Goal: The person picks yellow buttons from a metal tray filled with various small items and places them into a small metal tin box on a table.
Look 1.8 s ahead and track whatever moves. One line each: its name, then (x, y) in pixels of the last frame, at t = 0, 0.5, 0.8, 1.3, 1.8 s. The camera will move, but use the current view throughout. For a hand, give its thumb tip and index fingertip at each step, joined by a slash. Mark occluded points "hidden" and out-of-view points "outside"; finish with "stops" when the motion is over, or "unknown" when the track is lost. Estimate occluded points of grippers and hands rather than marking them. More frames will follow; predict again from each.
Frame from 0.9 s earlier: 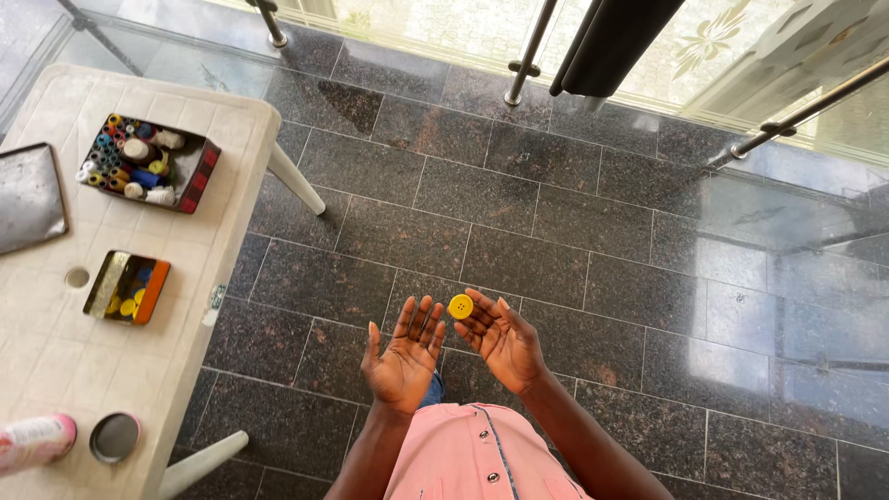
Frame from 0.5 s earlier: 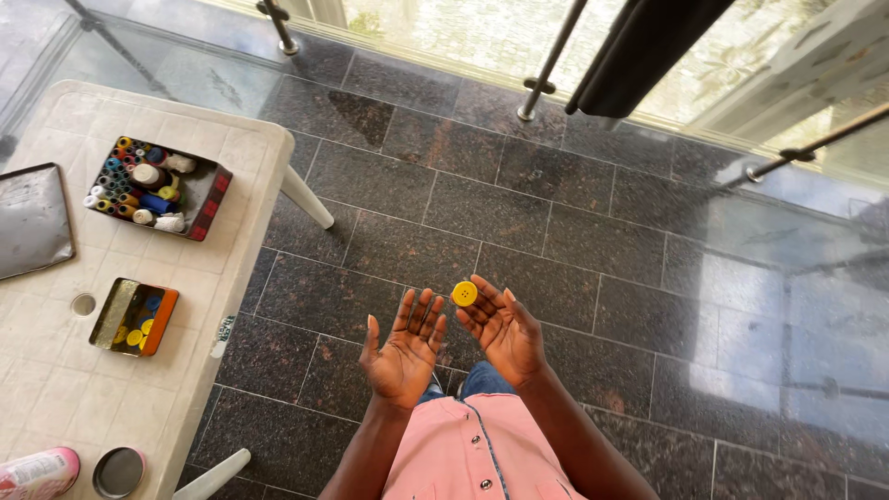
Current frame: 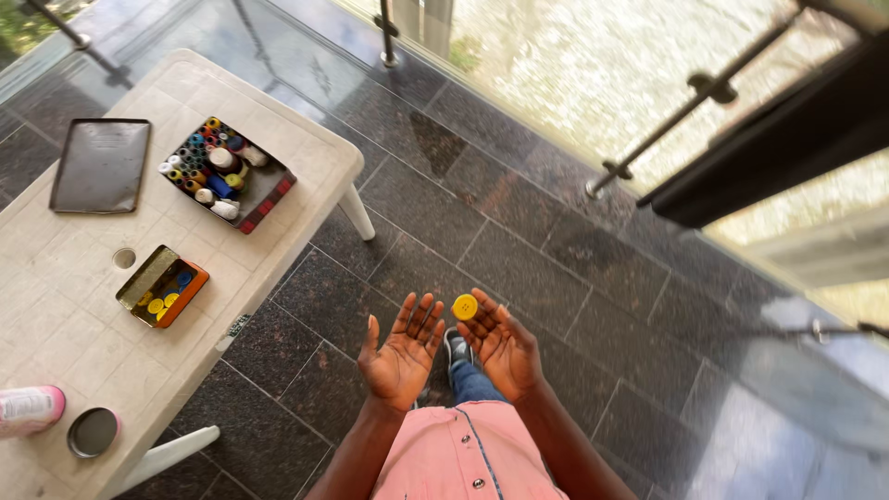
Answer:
large yellow button: (465, 307) (407, 221) (348, 201) (245, 197) (155, 179)
left hand: (370, 315)/(415, 295) (324, 265)/(362, 234) (274, 258)/(304, 222) (170, 243)/(199, 206) (87, 243)/(103, 203)
right hand: (508, 309)/(477, 293) (439, 210)/(414, 206) (373, 186)/(352, 188) (259, 175)/(247, 184) (161, 167)/(155, 171)

